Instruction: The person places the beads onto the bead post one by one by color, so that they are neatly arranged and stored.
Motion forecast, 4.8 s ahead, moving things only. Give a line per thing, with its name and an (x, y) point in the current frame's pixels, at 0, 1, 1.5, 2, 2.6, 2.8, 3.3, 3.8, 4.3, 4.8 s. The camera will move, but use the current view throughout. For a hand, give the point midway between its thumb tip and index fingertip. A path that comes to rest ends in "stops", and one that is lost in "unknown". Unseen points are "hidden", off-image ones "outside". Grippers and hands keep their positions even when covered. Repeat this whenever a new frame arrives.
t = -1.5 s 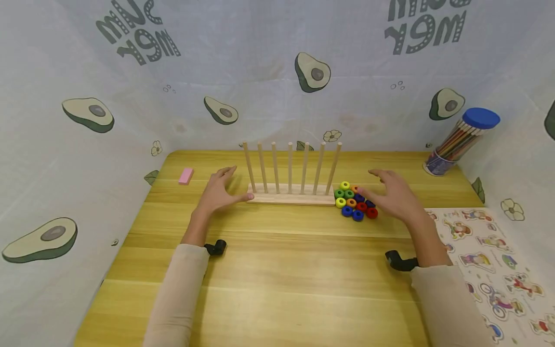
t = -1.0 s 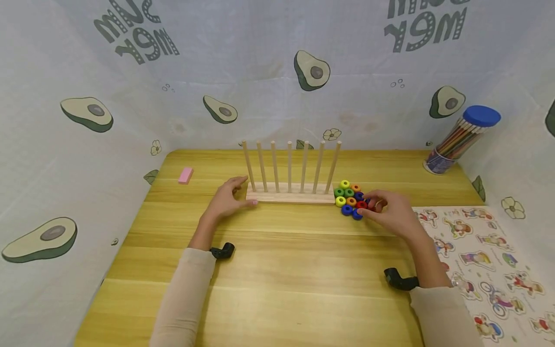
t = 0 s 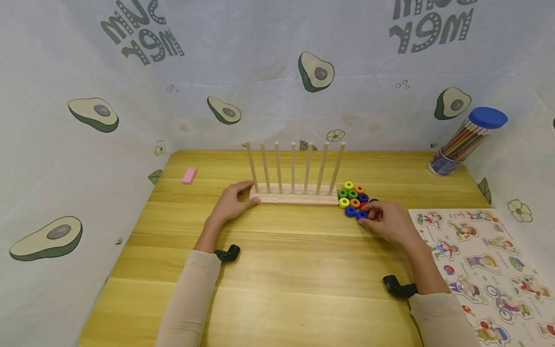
blue bead: (362, 215) (340, 172) (305, 151) (267, 138) (249, 136) (249, 141) (257, 189) stops
right hand: (372, 218) (350, 172) (314, 151) (275, 138) (255, 137) (255, 140) (259, 139) (314, 151) (351, 185) (363, 205)

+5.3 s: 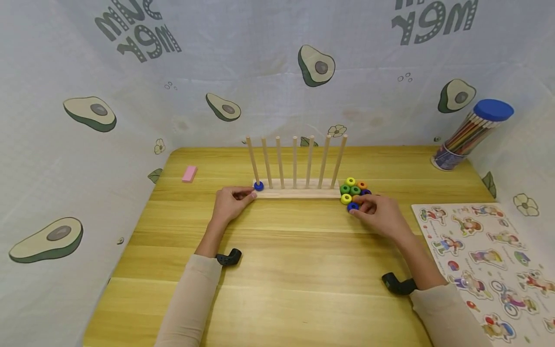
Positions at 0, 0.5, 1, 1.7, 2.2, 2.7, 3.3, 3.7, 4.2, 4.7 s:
blue bead: (353, 207) (353, 207) (356, 205) (345, 172) (287, 142) (257, 134) (248, 138) (257, 182) stops
right hand: (363, 208) (364, 210) (367, 208) (355, 172) (297, 145) (265, 134) (256, 139) (260, 138) (301, 134) (360, 151)

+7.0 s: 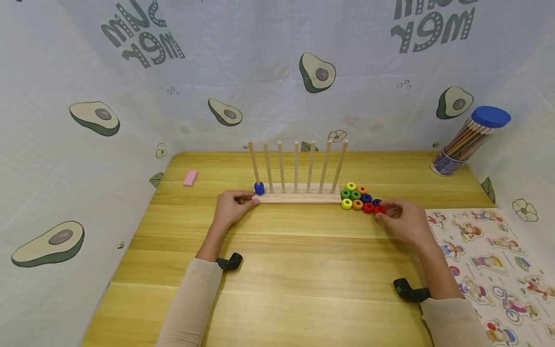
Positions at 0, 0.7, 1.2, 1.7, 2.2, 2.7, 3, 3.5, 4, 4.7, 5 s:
red bead: (380, 210) (369, 182) (328, 160) (285, 141) (268, 140) (265, 143) (266, 144) (272, 190) stops
right hand: (389, 211) (379, 181) (338, 161) (295, 142) (275, 139) (273, 142) (273, 143) (278, 142) (320, 146) (374, 181) (381, 191)

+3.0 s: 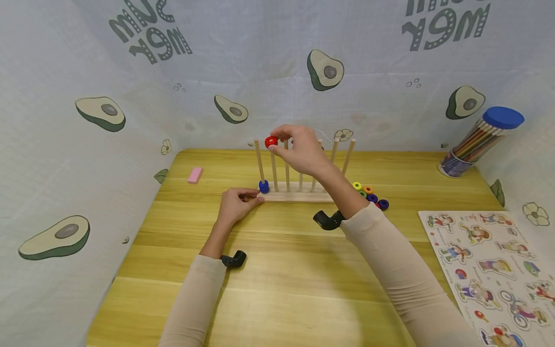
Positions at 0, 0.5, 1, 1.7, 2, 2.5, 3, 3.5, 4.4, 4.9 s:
red bead: (271, 142) (277, 189) stops
red bead: (374, 209) (374, 209) (374, 209) (374, 209) (374, 209) (374, 209) (375, 208) (374, 209) (374, 187) (351, 159)
right hand: (279, 142) (284, 141) (327, 145) (381, 182) (388, 192) (390, 199) (388, 205) (385, 211) (385, 188) (361, 161)

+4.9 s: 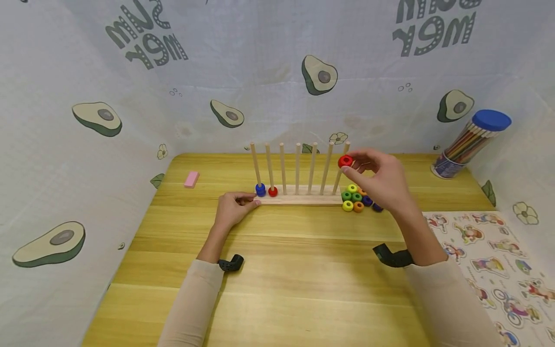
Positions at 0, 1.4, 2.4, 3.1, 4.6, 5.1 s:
red bead: (345, 161) (268, 143) (272, 187) stops
right hand: (355, 163) (275, 144) (319, 138) (366, 169) (357, 207) (359, 204)

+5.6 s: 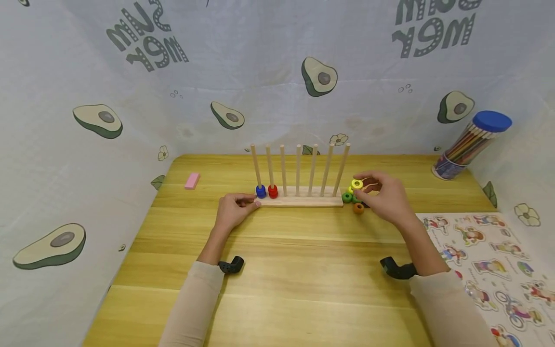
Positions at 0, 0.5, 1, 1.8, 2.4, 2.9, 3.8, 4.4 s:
yellow bead: (357, 184) (343, 156) (296, 139) (282, 144) (286, 194) stops
right hand: (366, 185) (352, 157) (305, 141) (290, 145) (304, 142) (355, 143) (368, 177) (364, 185)

